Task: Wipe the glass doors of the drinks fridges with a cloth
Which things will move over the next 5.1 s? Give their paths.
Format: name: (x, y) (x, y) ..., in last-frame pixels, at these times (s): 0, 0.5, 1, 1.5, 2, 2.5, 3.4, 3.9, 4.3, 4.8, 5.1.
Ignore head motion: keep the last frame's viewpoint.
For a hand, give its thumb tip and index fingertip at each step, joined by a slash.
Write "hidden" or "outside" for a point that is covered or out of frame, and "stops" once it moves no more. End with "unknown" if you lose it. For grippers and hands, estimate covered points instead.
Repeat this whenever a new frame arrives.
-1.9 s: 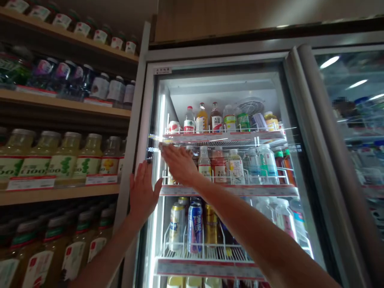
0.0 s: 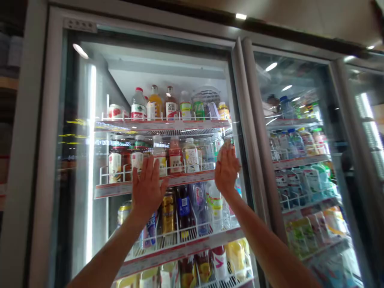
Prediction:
small pale wiping cloth: (226, 148) (195, 173) (201, 195) (215, 179) (213, 181) (216, 212) (188, 221) (204, 179) (186, 182) (181, 201) (183, 196)
left hand: (167, 176)/(158, 157) (167, 185)/(160, 166) (165, 200)/(160, 183) unknown
right hand: (216, 165)/(222, 149) (204, 186)/(202, 169) (208, 202)/(202, 190) (220, 203)/(211, 189) (216, 209)/(208, 197) (223, 227)/(215, 218) (197, 231)/(185, 221) (198, 208)/(195, 191) (185, 214)/(177, 199) (199, 216)/(191, 199) (217, 187)/(216, 166)

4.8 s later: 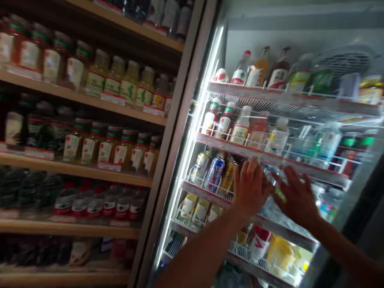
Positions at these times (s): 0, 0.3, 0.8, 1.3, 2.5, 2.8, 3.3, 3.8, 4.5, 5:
small pale wiping cloth: (259, 168) (265, 165) (268, 161) (249, 142) (273, 151) (258, 133) (264, 141) (238, 128) (240, 159) (207, 148)
left hand: (269, 183)/(261, 163) (261, 166)/(262, 150) (265, 172)/(272, 155) (258, 159)/(262, 143) (258, 161)/(270, 144) (252, 151)/(259, 132) (250, 152)/(258, 136) (241, 148)/(245, 132) (229, 172)/(240, 160) (220, 168)/(223, 153)
right hand: (273, 189)/(277, 170) (310, 176)/(320, 155) (300, 169)/(317, 154) (300, 170)/(317, 155) (303, 171)/(314, 156) stops

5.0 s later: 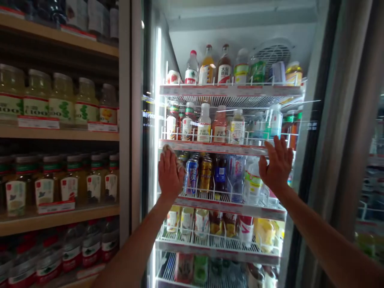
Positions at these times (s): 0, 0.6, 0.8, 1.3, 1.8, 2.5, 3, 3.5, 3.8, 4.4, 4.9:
small pale wiping cloth: (171, 156) (230, 168) (191, 126) (189, 113) (235, 112) (312, 131) (273, 193) (232, 170) (236, 198) (177, 167) (192, 180)
left hand: (191, 173)/(187, 158) (221, 175)/(231, 162) (211, 150)/(211, 132) (203, 132)/(199, 115) (230, 126)/(234, 108) (296, 153)/(309, 138) (259, 195)/(276, 185) (229, 194)/(239, 183) (222, 208)/(235, 199) (192, 183)/(189, 170) (192, 194)/(190, 182)
right hand: (261, 157)/(265, 141) (263, 156)/(266, 140) (263, 156)/(266, 140) (262, 155)/(267, 139) (284, 143)/(293, 123) (337, 144)/(358, 120) (295, 156)/(304, 136) (266, 174)/(266, 158) (254, 177)/(253, 162) (239, 187)/(238, 174) (239, 187)/(236, 175)

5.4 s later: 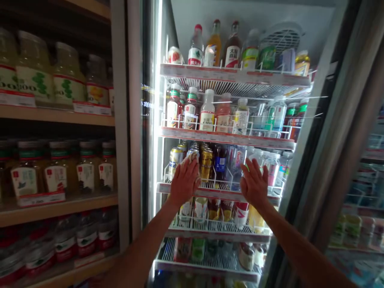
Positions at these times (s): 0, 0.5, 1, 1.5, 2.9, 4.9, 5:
small pale wiping cloth: (193, 160) (186, 147) (172, 140) (212, 160) (160, 126) (180, 172) (198, 172)
left hand: (194, 175)/(194, 161) (198, 170)/(200, 154) (183, 159)/(178, 142) (205, 174)/(210, 158) (175, 148)/(170, 130) (189, 180)/(182, 165) (209, 182)/(206, 168)
right hand: (242, 177)/(242, 165) (243, 177)/(242, 164) (244, 177)/(241, 163) (244, 177)/(241, 163) (245, 180)/(242, 166) (238, 190)/(244, 165) (237, 183)/(243, 164)

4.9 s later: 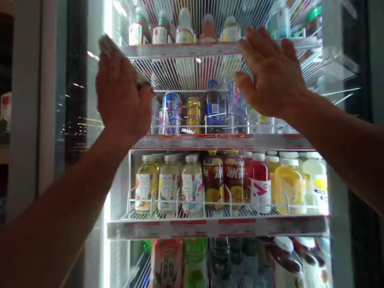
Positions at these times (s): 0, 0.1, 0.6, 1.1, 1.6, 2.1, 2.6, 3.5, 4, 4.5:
small pale wiping cloth: (121, 64) (157, 62) (135, 79) (190, 102) (238, 144) (212, 188) (246, 143) (283, 199) (284, 209) outside
left hand: (148, 96)/(131, 62) (185, 98)/(174, 65) (169, 112)/(148, 81) (178, 176)/(140, 135) (174, 188)/(153, 157) (168, 225)/(157, 195) (160, 243)/(155, 211) (160, 243)/(156, 212) (161, 237)/(152, 222) unknown
right hand: (236, 67)/(241, 43) (234, 71)/(239, 43) (231, 115)/(230, 87) (169, 138)/(165, 113) (234, 179)/(226, 151) (212, 203)/(194, 176) (232, 191)/(225, 160) (268, 219)/(267, 190) (293, 231)/(283, 217) (338, 205)/outside

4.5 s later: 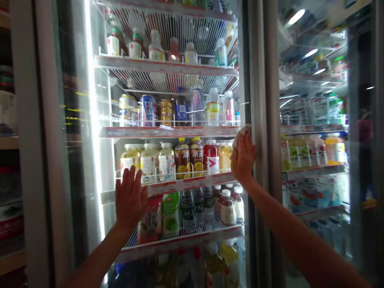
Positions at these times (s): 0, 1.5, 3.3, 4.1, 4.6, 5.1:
small pale wiping cloth: (243, 136) (194, 127) (90, 133) (146, 138) (125, 134) (102, 132)
right hand: (232, 157)/(241, 141) (184, 149)/(185, 130) (201, 155)/(201, 139) (203, 155)/(201, 142) stops

